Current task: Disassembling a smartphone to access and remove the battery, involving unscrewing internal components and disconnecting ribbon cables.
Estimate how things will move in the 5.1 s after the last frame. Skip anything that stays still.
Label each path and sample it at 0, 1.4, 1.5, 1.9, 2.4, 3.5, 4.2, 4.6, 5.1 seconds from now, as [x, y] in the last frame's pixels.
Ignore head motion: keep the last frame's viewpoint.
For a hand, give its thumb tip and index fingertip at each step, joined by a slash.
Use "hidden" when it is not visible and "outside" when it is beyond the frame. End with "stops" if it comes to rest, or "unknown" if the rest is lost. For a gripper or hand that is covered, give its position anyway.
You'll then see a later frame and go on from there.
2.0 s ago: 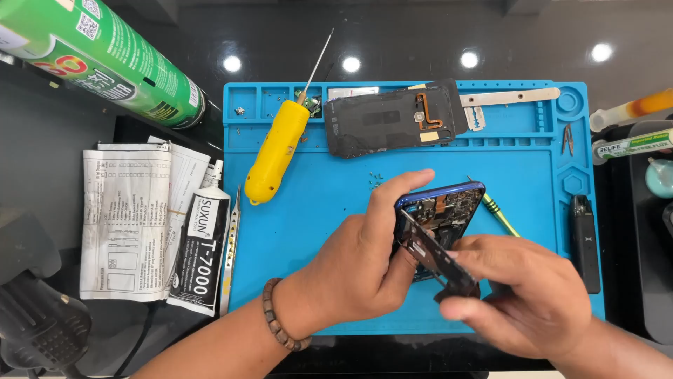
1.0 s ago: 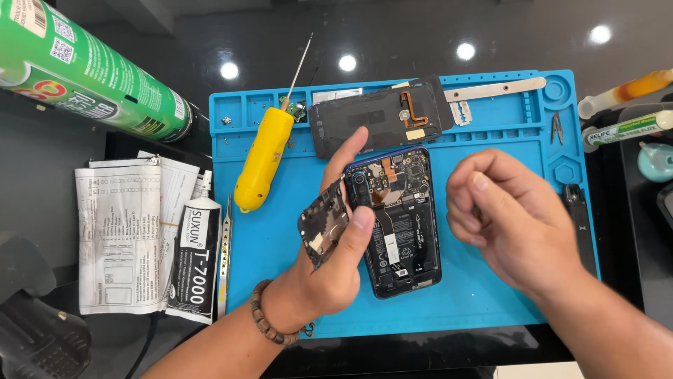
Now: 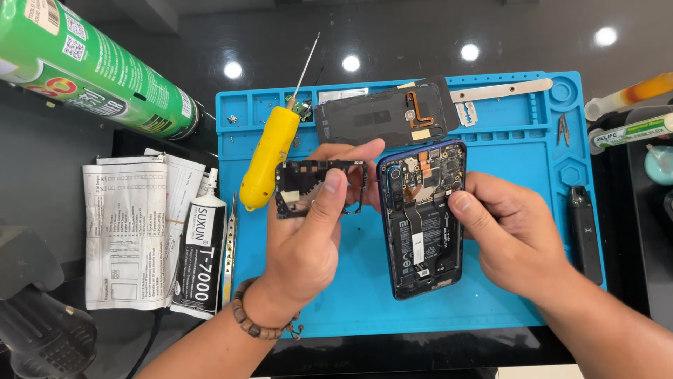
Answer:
opened blue smartphone: [423, 219] [404, 268] [402, 267] [406, 257] [428, 213] [420, 250] [398, 212] [387, 214] [410, 234]
black motherboard cover: [320, 188] [345, 121] [345, 117] [340, 115] [340, 122] stops
thin metal pry pick: hidden hidden hidden hidden hidden hidden [491, 175] [467, 197] [487, 177]
black and silver loudspeaker module: [429, 285] [453, 311] [452, 311] [451, 302] [461, 268] [463, 270] [443, 196] [425, 178] [433, 178]
blue rear camera module: [395, 186] [360, 268] [358, 268] [361, 255] [379, 198] hidden hidden hidden [396, 295]
left hand: [338, 173]/[375, 152] [343, 123]/[344, 105] [340, 121]/[338, 101] [360, 157]/[368, 134] [410, 211]/[401, 165] [395, 285]/[434, 190] [424, 250]/[391, 169] [430, 244]/[371, 178] [423, 229]/[405, 198]
right hand: [457, 199]/[440, 216] [404, 237]/[422, 240] [402, 235]/[419, 238] [418, 221]/[426, 233] [476, 184]/[454, 202] [445, 211]/[467, 237] [479, 184]/[503, 115] [472, 196]/[470, 184] [475, 188]/[491, 170]

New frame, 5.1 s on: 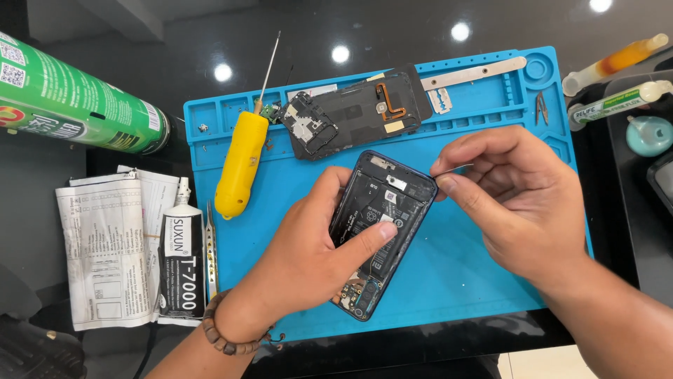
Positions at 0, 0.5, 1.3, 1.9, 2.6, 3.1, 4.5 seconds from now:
opened blue smartphone: [379, 234] [381, 238] [389, 247] [393, 247] [396, 241] [381, 235] [391, 251]
thin metal pry pick: [452, 169] [413, 198] [387, 216] [388, 214] [454, 191] [431, 175] [381, 216]
black and silver loudspeaker module: [397, 175] [388, 175] [397, 183] [398, 180] [397, 182] [372, 177] [387, 183]
blue rear camera module: [367, 297] [396, 294] [408, 288] [410, 285] [416, 284] [416, 279] [418, 286]
left hand: [390, 228]/[373, 197] [379, 212]/[380, 181] [380, 226]/[384, 180] [384, 237]/[384, 167] [382, 227]/[382, 174] [373, 213]/[362, 163] [383, 236]/[378, 163]
right hand: [441, 181]/[455, 163] [432, 195]/[422, 194] [399, 229]/[392, 222] [397, 227]/[388, 215] [466, 195]/[477, 191] [448, 187]/[443, 171] [406, 237]/[390, 226]

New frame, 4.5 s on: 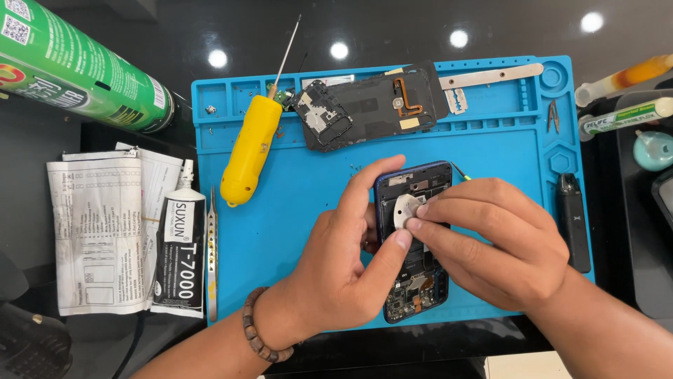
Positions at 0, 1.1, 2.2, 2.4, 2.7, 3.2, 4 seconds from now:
opened blue smartphone: [413, 248] [416, 245] [408, 252] [405, 253] [401, 254] stops
black and silver loudspeaker module: [413, 179] [411, 174] [407, 184] stops
left hand: [407, 233]/[403, 158] [403, 229]/[403, 156] [399, 219]/[403, 173] [396, 217]/[401, 176] [395, 214]/[400, 178] [393, 212]/[400, 180] [398, 210]/[406, 179]
right hand: [432, 235]/[414, 223] [421, 237]/[411, 202] [408, 222]/[416, 213] [404, 225]/[413, 216] [401, 222]/[411, 216] [401, 220]/[414, 217] [407, 220]/[418, 216]

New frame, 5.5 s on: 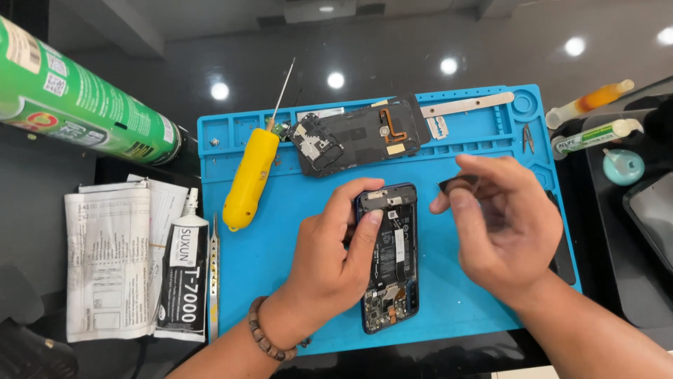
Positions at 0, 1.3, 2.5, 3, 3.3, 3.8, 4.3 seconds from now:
opened blue smartphone: [388, 258] [393, 260] [379, 251] [394, 247] [395, 248] [394, 245] [374, 183]
black and silver loudspeaker module: [387, 197] [411, 177] [429, 170] [447, 165] stops
blue rear camera module: [412, 298] [409, 312] hidden hidden hidden hidden [313, 176]
left hand: [377, 216]/[382, 185] [390, 224]/[384, 180] [389, 277]/[389, 210] [379, 271]/[409, 216] [383, 280]/[407, 212] [376, 266]/[408, 212] [288, 200]/[288, 123]
right hand: [460, 187]/[463, 163] [442, 181]/[431, 197] [435, 189]/[433, 166] [437, 205]/[410, 197] [434, 202]/[412, 191] [412, 223]/[393, 199] [446, 201]/[425, 158]

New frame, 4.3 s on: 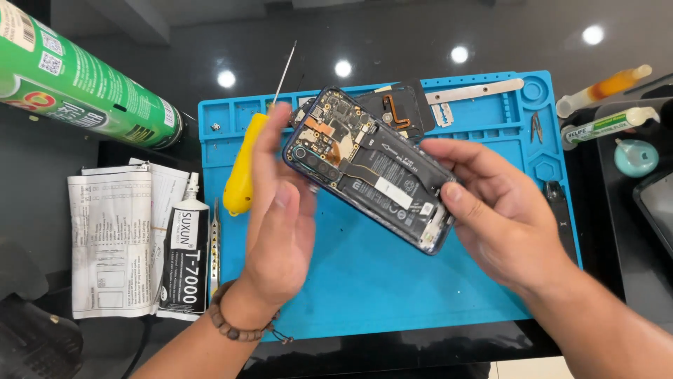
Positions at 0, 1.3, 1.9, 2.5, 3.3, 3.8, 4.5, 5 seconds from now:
opened blue smartphone: [374, 171] [384, 224] [391, 229] [393, 236] [401, 247] stops
blue rear camera module: [313, 162] [361, 184] [374, 192] [379, 196] [395, 201] stops
left hand: [285, 184]/[288, 107] [345, 198]/[400, 187] [359, 207]/[403, 190] [360, 208]/[409, 190] [381, 217]/[419, 187] [384, 218]/[416, 186] [388, 219]/[426, 192] [387, 220]/[420, 180]
right hand: [447, 190]/[428, 146] [421, 203]/[419, 196] [421, 206]/[422, 203] [423, 211]/[431, 189] [418, 205]/[420, 197] [416, 203]/[416, 195] [424, 208]/[423, 203] [409, 211]/[413, 203]

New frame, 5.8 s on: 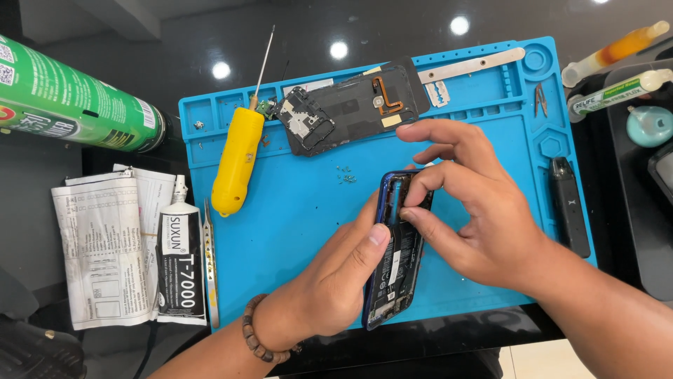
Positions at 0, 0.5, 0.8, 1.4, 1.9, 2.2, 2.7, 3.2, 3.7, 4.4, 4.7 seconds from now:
opened blue smartphone: [396, 249] [396, 249] [398, 247] [399, 249] [401, 248] [402, 251] [400, 254] [391, 247] [387, 244] [400, 262] [400, 263]
blue rear camera module: [394, 200] [390, 198] [388, 196] [391, 198] [396, 200] [403, 203] [406, 208] [404, 210] [440, 174] [432, 180] [420, 185]
left hand: [383, 221]/[421, 183] [376, 220]/[409, 174] [377, 220]/[407, 167] [376, 219]/[412, 174] [386, 229]/[405, 169] [392, 235]/[417, 173] [390, 224]/[422, 176] [376, 214]/[414, 177] [366, 210]/[409, 190] [402, 266]/[415, 218] [401, 255]/[394, 223]
right hand: [406, 206]/[408, 205] [404, 198]/[405, 187] [403, 202]/[400, 185] [409, 200]/[457, 186] [411, 197]/[446, 189] [415, 200]/[438, 172] [424, 197]/[425, 167] [412, 197]/[404, 201] [446, 182]/[445, 160] [450, 190]/[433, 163] [434, 196]/[426, 168]

